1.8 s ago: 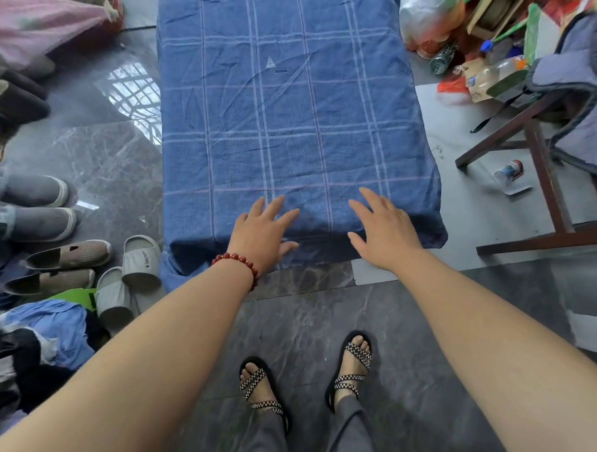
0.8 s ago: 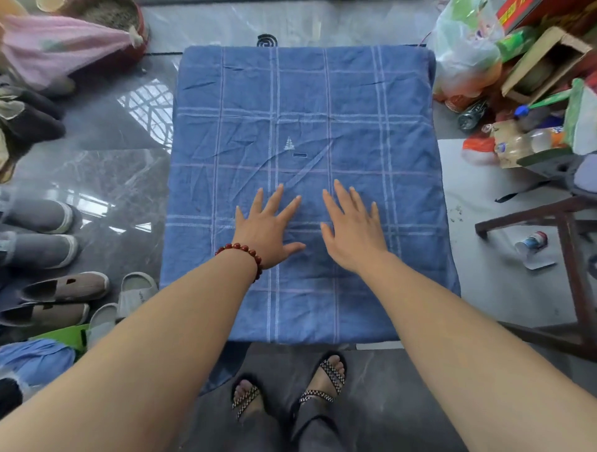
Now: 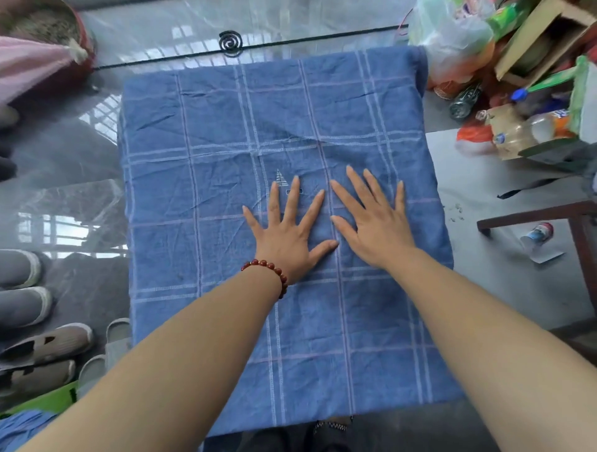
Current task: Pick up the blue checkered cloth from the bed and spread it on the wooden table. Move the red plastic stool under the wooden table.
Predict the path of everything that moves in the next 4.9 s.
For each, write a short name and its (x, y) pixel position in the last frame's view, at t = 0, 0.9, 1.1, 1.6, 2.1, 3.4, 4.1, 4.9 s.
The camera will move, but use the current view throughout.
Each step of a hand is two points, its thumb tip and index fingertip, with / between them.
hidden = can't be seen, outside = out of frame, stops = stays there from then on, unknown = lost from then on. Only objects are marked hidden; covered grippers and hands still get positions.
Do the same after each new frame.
left hand: (338, 238)/(320, 188) (308, 224)/(297, 181) (301, 243)/(296, 198) (297, 275)/(288, 229) (292, 339)/(282, 290) outside unknown
right hand: (335, 216)/(335, 179) (326, 210)/(329, 174) (311, 223)/(314, 184) (319, 259)/(323, 219) (333, 311)/(335, 269) outside unknown

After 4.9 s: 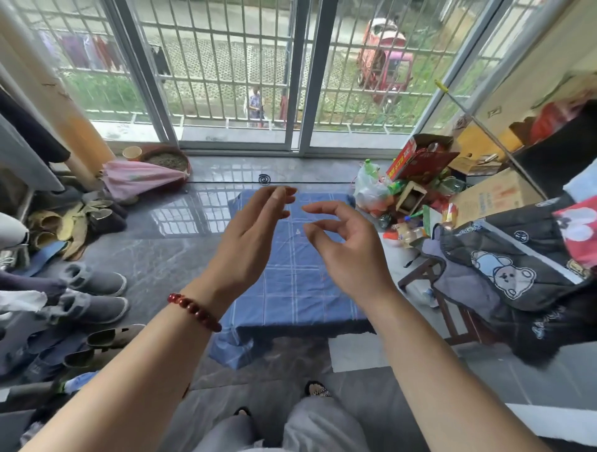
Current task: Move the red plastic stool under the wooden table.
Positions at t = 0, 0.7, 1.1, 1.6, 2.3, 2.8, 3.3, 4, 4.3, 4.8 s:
left hand: (282, 184)/(301, 190) (349, 175)/(346, 169) (313, 224)/(282, 209) outside/(7, 445) unknown
right hand: (304, 222)/(303, 209) (359, 189)/(365, 159) (299, 234)/(301, 211) outside unknown

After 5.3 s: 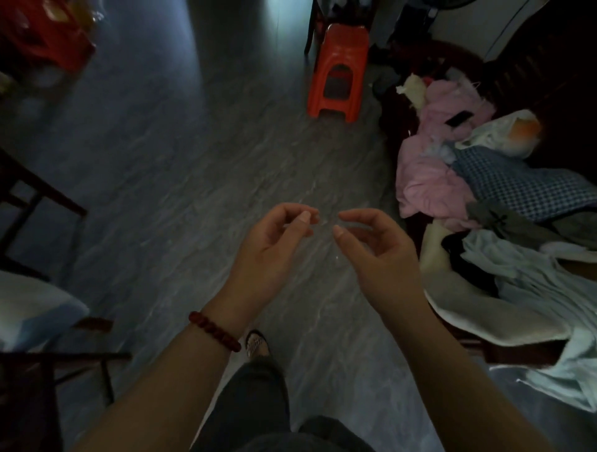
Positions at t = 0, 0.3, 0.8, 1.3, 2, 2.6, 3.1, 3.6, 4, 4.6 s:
left hand: (306, 213)/(320, 213) (264, 111)/(275, 110) (243, 20)/(249, 17) outside outside outside outside outside outside outside
right hand: (331, 228)/(340, 218) (289, 123)/(294, 111) (260, 33)/(263, 27) outside outside outside outside outside outside outside

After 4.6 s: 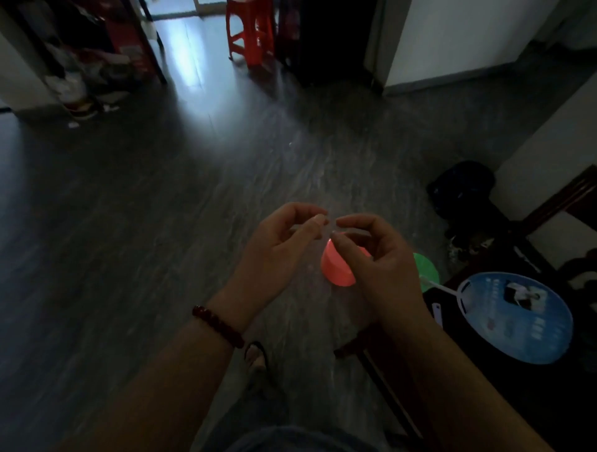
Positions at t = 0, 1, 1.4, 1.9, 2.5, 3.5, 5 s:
small round red plastic stool: (343, 262) (343, 262) (343, 262) (343, 262) (343, 262) (347, 255) (351, 246)
left hand: (319, 219)/(328, 216) (369, 55)/(374, 36) (403, 44)/(412, 31) (387, 71)/(402, 63) (360, 171)/(371, 174) (339, 245)/(350, 248) (338, 224)/(352, 232)
right hand: (332, 237)/(337, 226) (369, 60)/(374, 52) (403, 47)/(407, 37) (393, 76)/(396, 67) (366, 174)/(368, 170) (345, 246)/(349, 247) (348, 225)/(353, 233)

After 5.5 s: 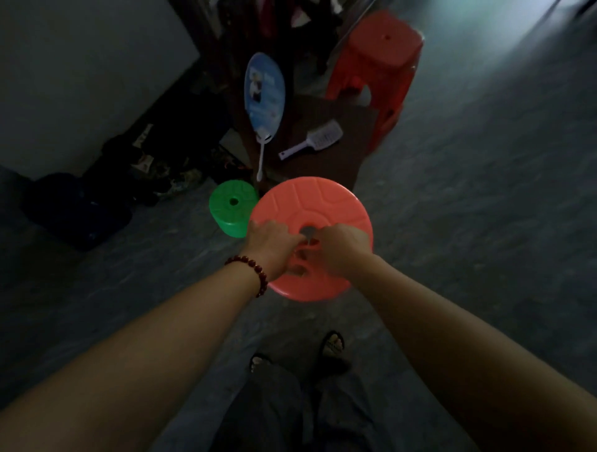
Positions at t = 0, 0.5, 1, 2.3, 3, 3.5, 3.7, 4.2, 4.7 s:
small round red plastic stool: (311, 238) (450, 244) (578, 235) outside outside outside outside outside outside
left hand: (306, 272)/(306, 242) (436, 283)/(431, 240) (552, 269)/(547, 231) outside outside outside outside outside outside
right hand: (299, 248)/(302, 231) (431, 249)/(437, 241) (551, 235)/(548, 236) outside outside outside outside outside outside

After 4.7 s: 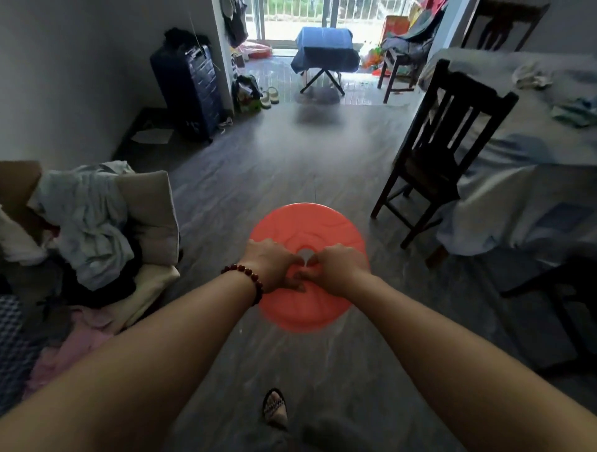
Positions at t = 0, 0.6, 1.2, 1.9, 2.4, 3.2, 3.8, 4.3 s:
small round red plastic stool: (307, 263) (320, 137) (326, 75) (314, 35) (323, 13) outside outside outside
left hand: (308, 287)/(303, 262) (321, 148)/(317, 140) (326, 81)/(324, 78) (314, 38)/(313, 38) (324, 17)/(323, 18) outside/(327, 2) outside outside/(338, 1)
right hand: (294, 271)/(307, 266) (311, 139)/(319, 143) (319, 74)/(325, 81) (310, 33)/(314, 39) (319, 11)/(323, 18) outside/(327, 1) outside/(341, 0) outside/(340, 2)

